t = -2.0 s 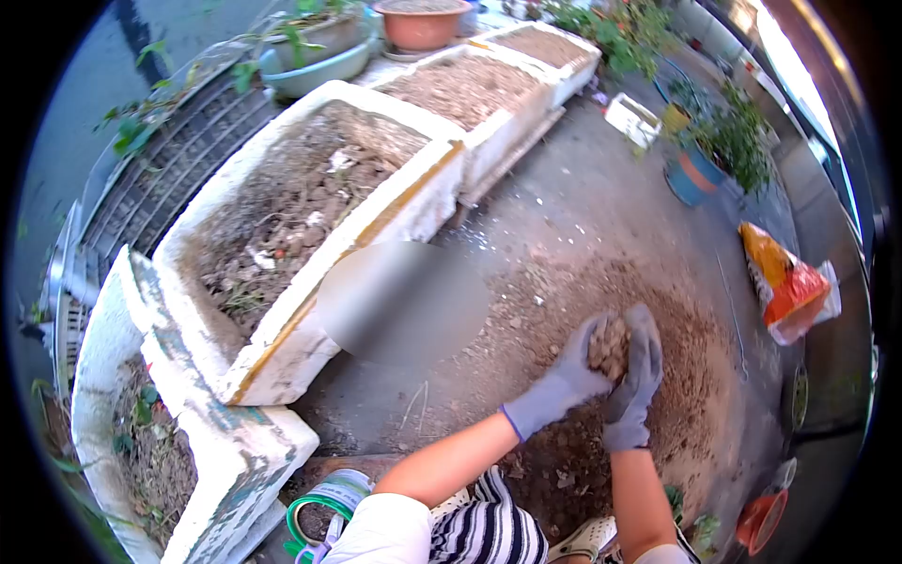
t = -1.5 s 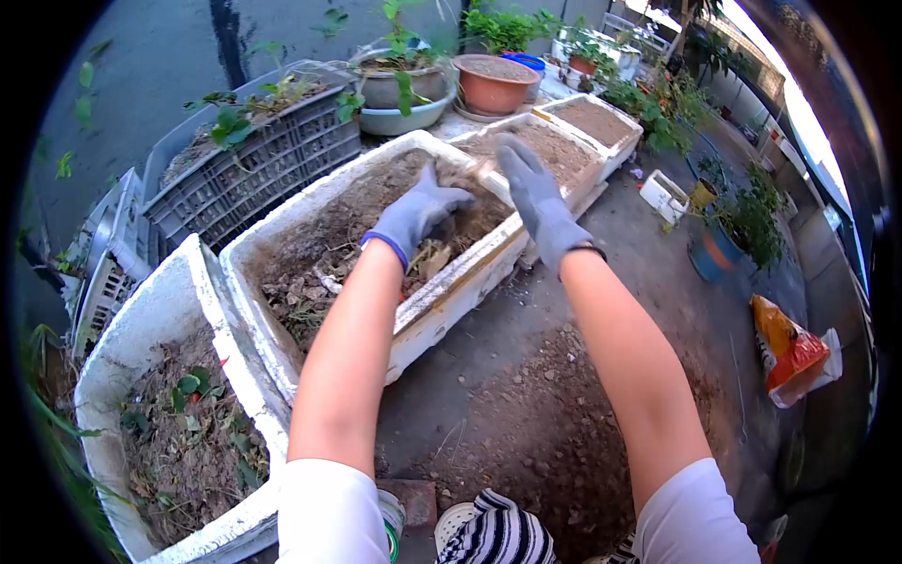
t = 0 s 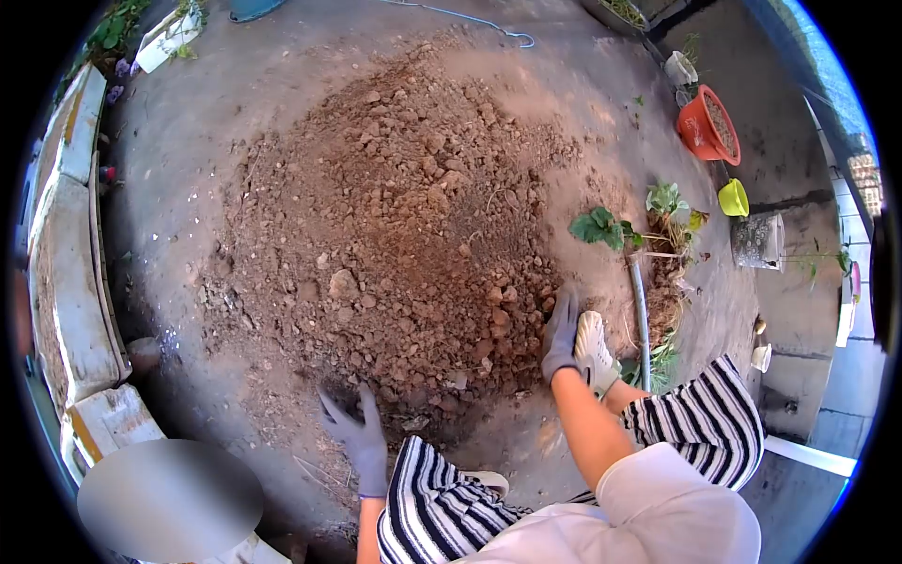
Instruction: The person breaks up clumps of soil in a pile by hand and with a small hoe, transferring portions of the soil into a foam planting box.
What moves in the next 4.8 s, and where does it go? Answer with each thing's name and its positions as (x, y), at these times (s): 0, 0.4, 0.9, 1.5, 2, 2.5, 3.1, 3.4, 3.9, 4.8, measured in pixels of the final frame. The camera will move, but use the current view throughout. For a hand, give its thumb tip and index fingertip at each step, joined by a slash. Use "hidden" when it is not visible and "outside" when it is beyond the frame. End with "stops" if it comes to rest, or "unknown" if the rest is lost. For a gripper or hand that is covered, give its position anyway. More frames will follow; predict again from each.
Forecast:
handful of soil clods: hidden (480, 339) (448, 373) (468, 375) (359, 374) hidden hidden hidden hidden hidden
left hand: (363, 388)/(316, 383) (436, 350)/(387, 344) (360, 355)/(382, 338) (439, 367)/(427, 359) (359, 363)/(359, 330) unknown
right hand: (556, 299)/(569, 286) (518, 314)/(508, 295) (489, 302)/(487, 270) (483, 351)/(485, 327) (402, 353)/(386, 318) unknown

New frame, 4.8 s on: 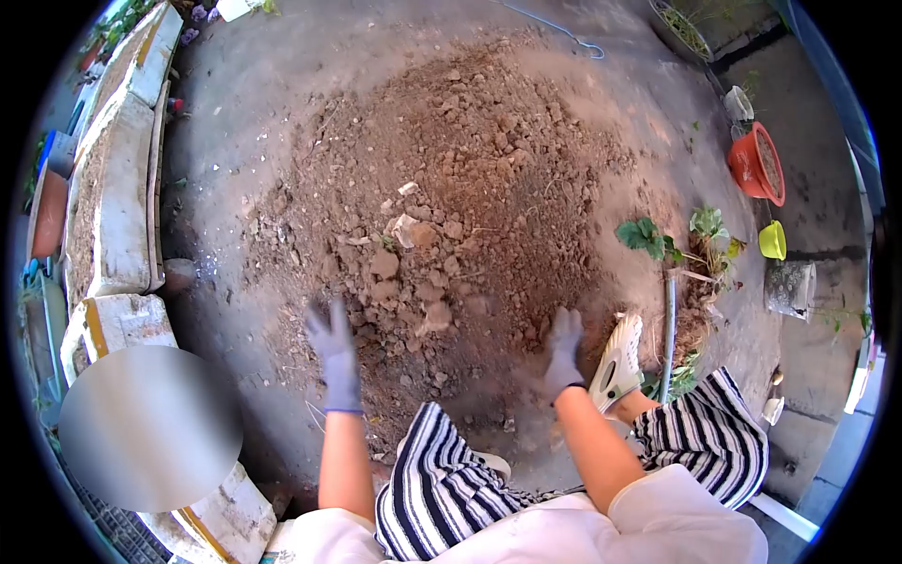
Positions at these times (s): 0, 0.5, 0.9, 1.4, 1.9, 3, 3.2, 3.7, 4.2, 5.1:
handful of soil clods: (409, 275) (420, 282) (414, 312) (415, 305) (358, 353) hidden hidden hidden hidden hidden
handful of soil clods: hidden hidden hidden hidden hidden hidden hidden (435, 349) (444, 301) (228, 332)
left hand: (351, 309)/(311, 292) (385, 277)/(367, 253) (367, 288)/(396, 287) (370, 305)/(394, 289) (333, 333)/(351, 312) (120, 532)/(105, 497) (279, 396)/(265, 360) (424, 383)/(394, 359) (411, 287)/(414, 280) (227, 329)/(224, 295)
right hand: (564, 300)/(567, 297) (466, 272)/(465, 234) (382, 277)/(376, 245) (398, 268)/(387, 233) (341, 372)/(324, 350) (271, 318)/(261, 298) (445, 270)/(431, 242) (509, 355)/(511, 353) (490, 302)/(465, 295) (241, 378)/(231, 341)

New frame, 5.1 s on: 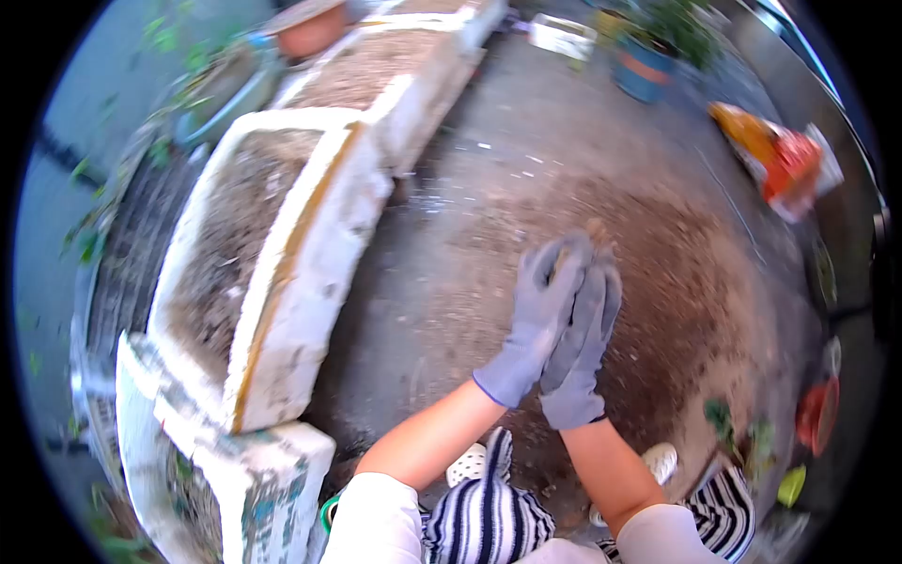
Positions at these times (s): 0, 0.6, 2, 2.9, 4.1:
left hand: (573, 259)/(561, 239) (186, 202)/(190, 203) (553, 283)/(538, 276) (654, 285)/(642, 268) (658, 312)/(644, 278)
right hand: (561, 290)/(587, 267) (286, 192)/(282, 178) (730, 291)/(739, 286) (739, 306)/(737, 300) (725, 337)/(720, 326)

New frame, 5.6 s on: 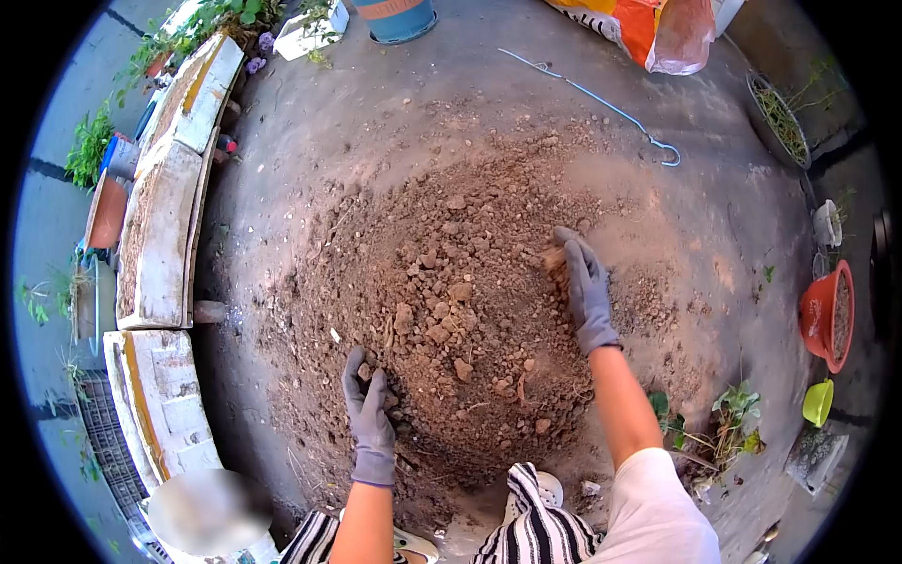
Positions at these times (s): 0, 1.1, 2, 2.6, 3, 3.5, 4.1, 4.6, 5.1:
handful of soil clods: (444, 310) (405, 327) (350, 362) (112, 464) (91, 490) (128, 507) (126, 518) stops
left hand: (376, 374)/(356, 351) (369, 317)/(376, 295) (364, 351)/(358, 331) (115, 388)/(116, 360) (83, 438)/(82, 428) (125, 457)/(132, 449) (134, 459)/(134, 451) (126, 450)/(129, 436) (125, 436)/(132, 425)
right hand: (559, 247)/(555, 232) (404, 295)/(391, 272) (369, 362)/(364, 341) (115, 411)/(103, 390) (76, 433)/(79, 429) (127, 462)/(132, 461) (122, 451)/(123, 442) (130, 427)/(134, 419) (137, 437)/(142, 434)

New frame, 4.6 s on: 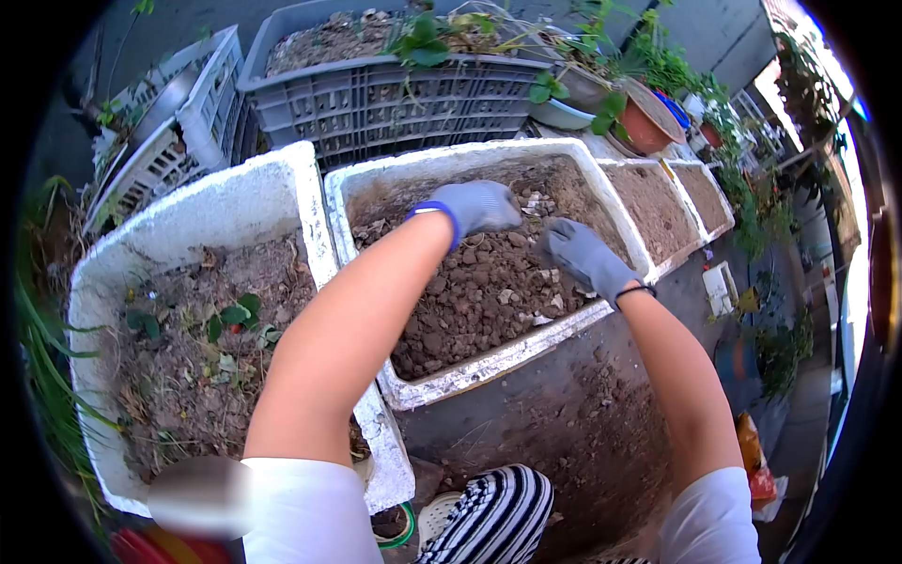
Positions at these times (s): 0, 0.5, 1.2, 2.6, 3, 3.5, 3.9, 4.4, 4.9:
pile of brown soil: (578, 444) (578, 444) (578, 444) (578, 444) (578, 444) (578, 444) (578, 444) (577, 472) (558, 459)
left hand: (516, 223)/(506, 207) (549, 239)/(538, 232) (566, 276)/(568, 226) (673, 405)/(683, 387) (656, 477)/(660, 459) (638, 505)/(646, 491) (624, 513)/(626, 485) (653, 514)/(657, 491) (544, 455)/(531, 447)
right hand: (548, 242)/(544, 240) (572, 292)/(548, 276) (699, 470)/(697, 462) (648, 546)/(645, 542) (634, 545)/(638, 545) (634, 548)/(645, 541) (624, 542)/(634, 545) (664, 528)/(672, 519) outside/(595, 558)

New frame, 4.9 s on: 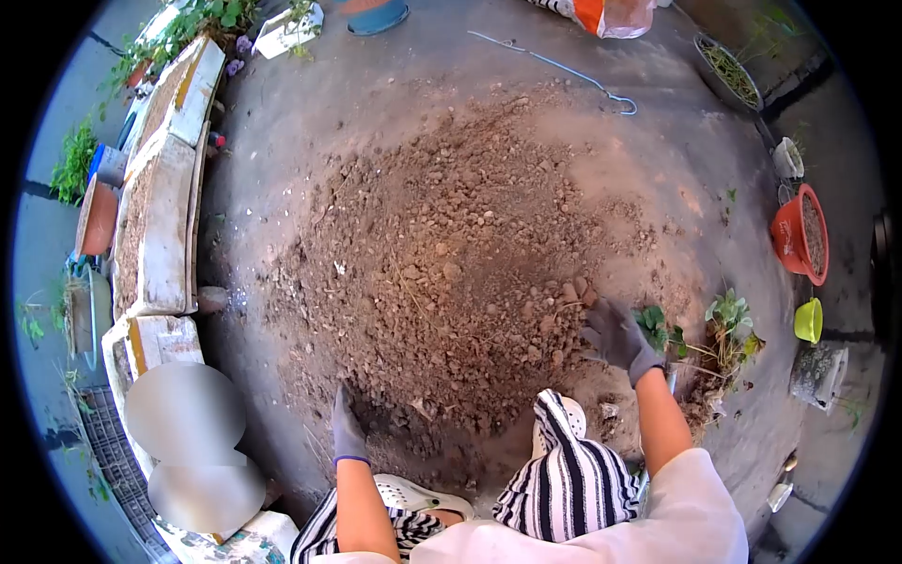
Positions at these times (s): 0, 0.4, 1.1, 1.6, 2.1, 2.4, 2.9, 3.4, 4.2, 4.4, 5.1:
pile of brown soil: (444, 282) (458, 288) (451, 283) (460, 271) (434, 293) (437, 282) (444, 249) (439, 258) (428, 266) (422, 279) (417, 285)
left hand: (341, 388)/(348, 382) (353, 360)/(382, 348) (381, 330)/(409, 317) (392, 250)/(430, 247) (330, 268)/(351, 241) (283, 317)/(285, 307) (318, 288)/(341, 299) (334, 297)/(361, 297) (347, 292)/(373, 289) (353, 295)/(377, 290) (394, 261)/(404, 244)
right hand: (612, 303)/(592, 301) (571, 283)/(541, 291) (503, 269)/(479, 276) (497, 235)/(473, 234) (505, 198)/(486, 182) (607, 182)/(600, 182) (561, 178)/(558, 193) (528, 190)/(525, 190) (464, 233)/(448, 238) (434, 242)/(417, 247) (460, 267)/(446, 245)

